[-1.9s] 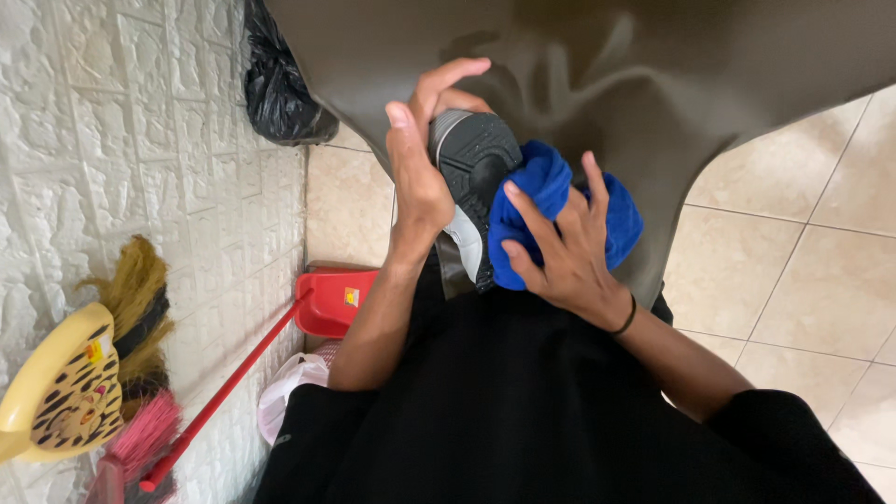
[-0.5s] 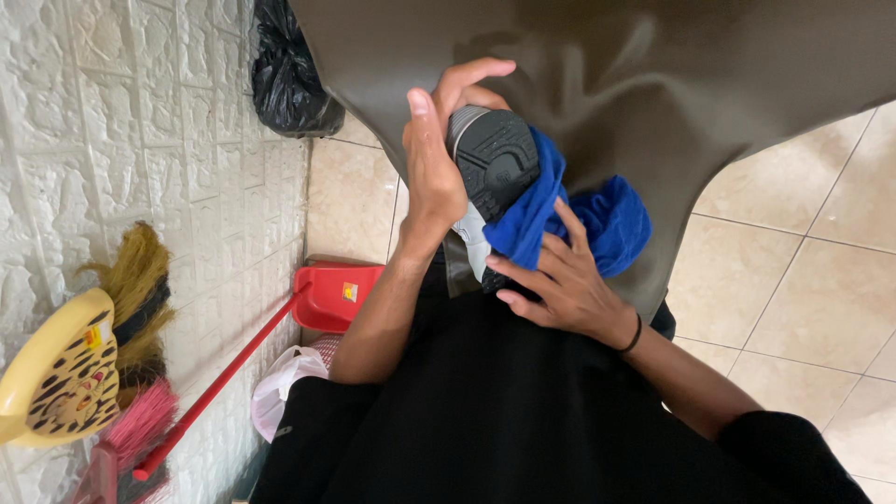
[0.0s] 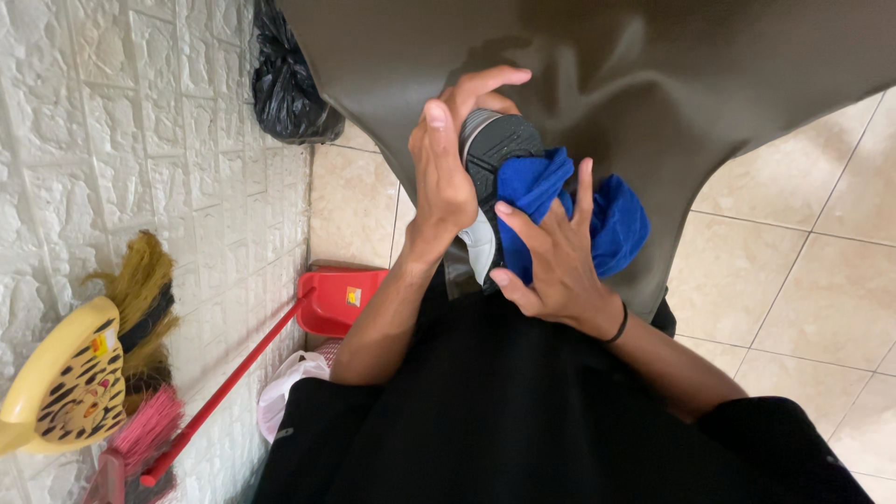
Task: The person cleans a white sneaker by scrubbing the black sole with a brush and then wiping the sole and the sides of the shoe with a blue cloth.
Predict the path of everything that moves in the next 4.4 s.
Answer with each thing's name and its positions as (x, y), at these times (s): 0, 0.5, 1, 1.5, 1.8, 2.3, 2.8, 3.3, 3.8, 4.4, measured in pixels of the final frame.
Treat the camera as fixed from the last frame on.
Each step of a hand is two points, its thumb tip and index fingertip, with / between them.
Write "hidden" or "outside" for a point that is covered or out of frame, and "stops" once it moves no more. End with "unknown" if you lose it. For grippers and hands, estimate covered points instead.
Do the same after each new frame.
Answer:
blue cloth: (532, 199) (538, 198) (546, 192) (536, 200) (535, 221) (552, 249) (540, 227) (552, 228) stops
left hand: (429, 110)/(523, 78) (407, 111)/(503, 79) (414, 108)/(512, 81) (405, 103)/(505, 79) (409, 94)/(507, 76) (412, 88)/(507, 70) (404, 95)/(499, 75) (404, 100)/(500, 80) (410, 100)/(504, 79) (415, 109)/(506, 82)
right hand: (495, 272)/(498, 205) (509, 261)/(519, 207) (523, 242)/(534, 196) (506, 262)/(514, 222) (516, 270)/(509, 267) (516, 264)/(514, 249) (524, 224)/(528, 208) (538, 197)/(539, 184) (538, 206)/(544, 199) (540, 188)/(546, 187)

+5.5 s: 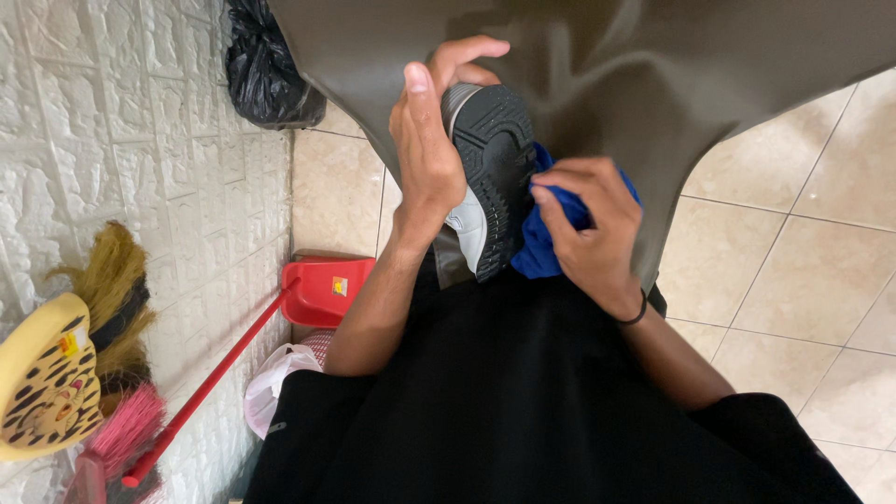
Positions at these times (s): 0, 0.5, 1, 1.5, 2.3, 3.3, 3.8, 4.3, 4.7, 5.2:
white sneaker with black sole: (487, 174) (487, 175) (489, 181) (481, 177) (491, 177) (501, 179) (493, 176) (497, 180) (491, 191) (503, 183)
blue cloth: (553, 213) (554, 212) (547, 217) (549, 216) (542, 220) (542, 231) (532, 229) (532, 232) (535, 217) (548, 197)
left hand: (406, 75)/(501, 49) (408, 77)/(502, 55) (421, 89)/(509, 61) (395, 72)/(493, 57) (416, 72)/(510, 54) (436, 76)/(517, 56) (428, 79)/(510, 59) (428, 85)/(517, 63) (445, 89)/(526, 65) (521, 95)/(541, 39)
right hand: (539, 183)/(538, 179) (535, 181)/(546, 174) (531, 182)/(538, 177) (540, 184)/(543, 173) (510, 226)/(503, 227) (513, 214)/(514, 216) (506, 208)/(508, 207) (508, 217)/(510, 214) (511, 175)/(514, 167) (507, 209)/(484, 205)

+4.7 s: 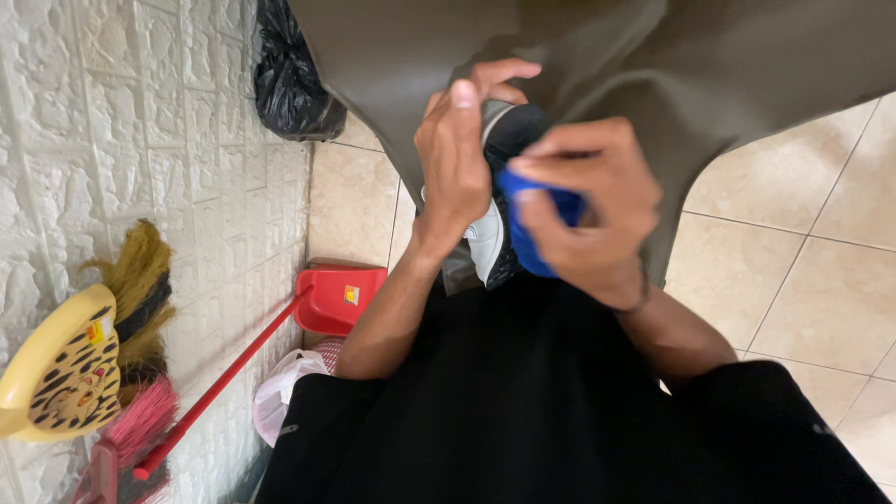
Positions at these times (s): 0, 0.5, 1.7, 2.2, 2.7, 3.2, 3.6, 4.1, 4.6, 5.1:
white sneaker with black sole: (498, 189) (510, 181) (469, 177) (474, 191) (482, 202) (272, 182) (177, 195) (205, 218) (260, 209) (279, 195)
blue cloth: (539, 213) (553, 195) (515, 204) (523, 145) (609, 157) (698, 134) (539, 175) (495, 86) (616, 72) outside
left hand: (457, 91)/(534, 73) (527, 98)/(549, 49) (389, 90)/(485, 55) (410, 97)/(494, 53) (469, 163)/(507, 139) (12, 189)/(63, 129) (70, 160)/(86, 148) (121, 142)/(134, 127) (238, 136)/(247, 124) (212, 101)/(226, 86)
right hand: (518, 173)/(520, 165) (513, 206)/(491, 201) (535, 279)/(522, 233) (490, 204)/(494, 155) (671, 134)/(628, 111) (782, 123)/(742, 82) (507, 228)/(479, 194) (411, 140)/(412, 116) (598, 110)/(584, 76) outside

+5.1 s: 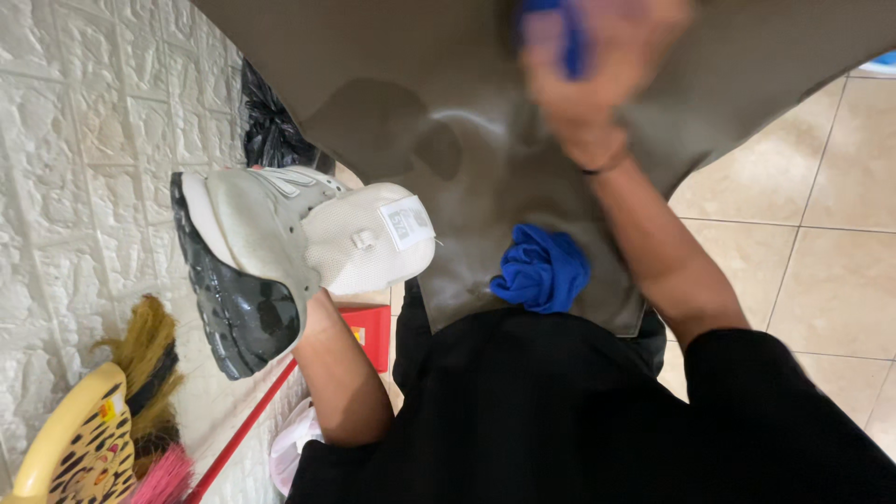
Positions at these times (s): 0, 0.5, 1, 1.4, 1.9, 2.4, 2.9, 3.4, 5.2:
white sneaker with black sole: (273, 259) (284, 269) (357, 227) (505, 143) (482, 235) (489, 264) (507, 237) (497, 254) (526, 239)
blue cloth: (557, 31) (601, 54) (540, 140) (603, 220) (539, 172) (496, 198) (584, 150) (527, 193) (599, 124)
left hand: (203, 182)/(215, 166) (253, 161)/(272, 137) (286, 164)/(307, 133) (334, 215)/(351, 175) (417, 143)/(483, 107) (453, 119)/(516, 116) (458, 136)/(528, 146) (456, 145)/(529, 154) (476, 136)/(557, 146)
right hand: (557, 26)/(584, 5) (604, 74)/(587, 46) (502, 162)/(485, 157) (688, 117)/(607, 38) (501, 193)/(476, 135) (486, 241)/(487, 161) (606, 182)/(606, 82) (524, 259)/(509, 220) (620, 145)/(613, 109)

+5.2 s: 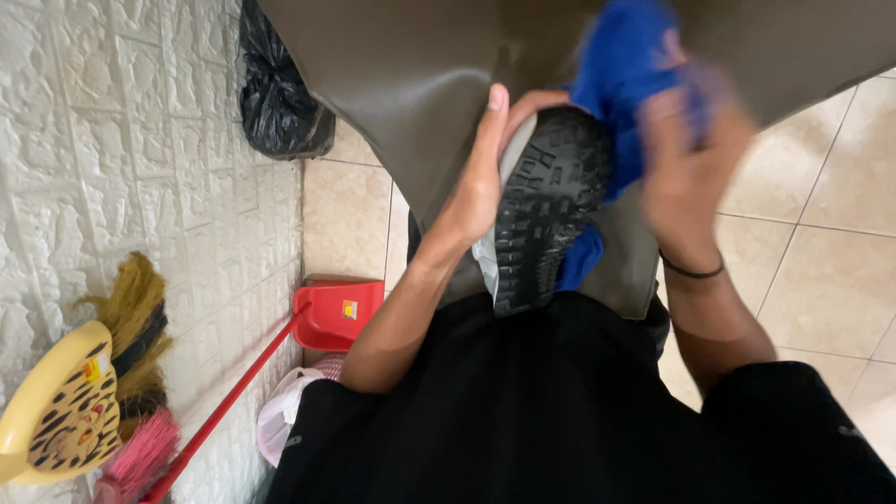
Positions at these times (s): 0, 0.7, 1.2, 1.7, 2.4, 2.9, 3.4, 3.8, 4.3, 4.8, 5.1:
white sneaker with black sole: (539, 207) (521, 208) (499, 248) (513, 208) (498, 211) (507, 208) (517, 206) (512, 214) (517, 215) (518, 210) (517, 193)
blue cloth: (630, 84) (596, 139) (543, 156) (595, 158) (541, 174) (555, 175) (560, 167) (568, 171) (576, 169) (566, 172) (562, 172)
left hand: (496, 90)/(580, 108) (480, 73)/(568, 97) (461, 73)/(554, 105) (459, 85)/(497, 79) (460, 84)/(537, 87) (478, 80)/(560, 105) (494, 80)/(583, 105) (497, 84)/(582, 113) (505, 85)/(590, 115) (503, 78)/(584, 102) (497, 74)/(571, 92)
right hand: (653, 107)/(645, 70) (659, 206)/(652, 168) (502, 257)/(483, 214) (593, 228)/(633, 224) (506, 265)/(514, 238) (553, 218)/(530, 213) (545, 230)/(540, 175) (538, 254)/(539, 222) (582, 216)/(546, 189) (549, 222)/(537, 178) (521, 283)/(500, 239)

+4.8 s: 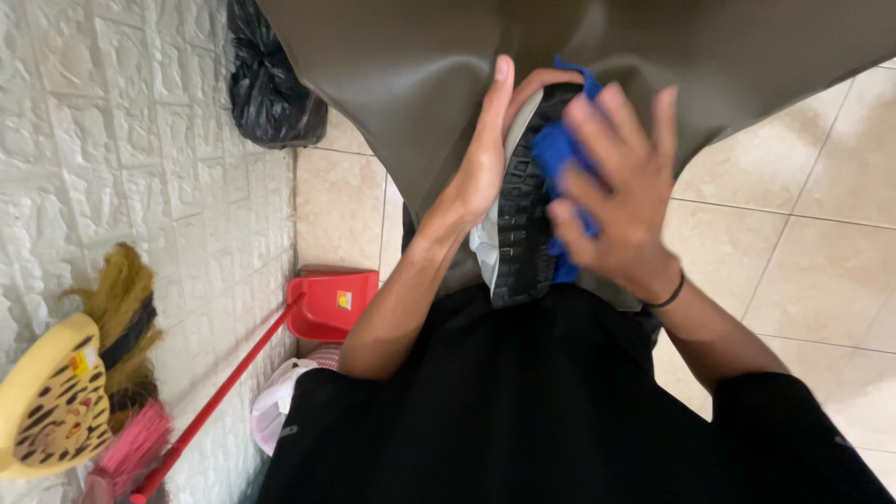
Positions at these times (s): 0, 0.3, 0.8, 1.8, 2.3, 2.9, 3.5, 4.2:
white sneaker with black sole: (518, 200) (516, 183) (517, 186) (520, 186) (516, 180) (505, 181) (485, 182) (440, 143)
blue cloth: (567, 161) (562, 162) (570, 156) (578, 163) (562, 167) (542, 172) (575, 206) (521, 220)
left hand: (504, 62)/(586, 89) (497, 58)/(573, 78) (508, 57)/(582, 82) (545, 86)/(577, 92) (530, 81)/(565, 81) (488, 94)/(518, 82) (448, 94)/(479, 69) (401, 107)/(413, 54)
right hand: (549, 213)/(537, 168) (519, 275)/(498, 231) (545, 256)/(520, 229) (569, 226)/(559, 244) (522, 260)/(513, 238) (506, 313)/(498, 257) (630, 211)/(615, 202) (483, 201)/(486, 198)

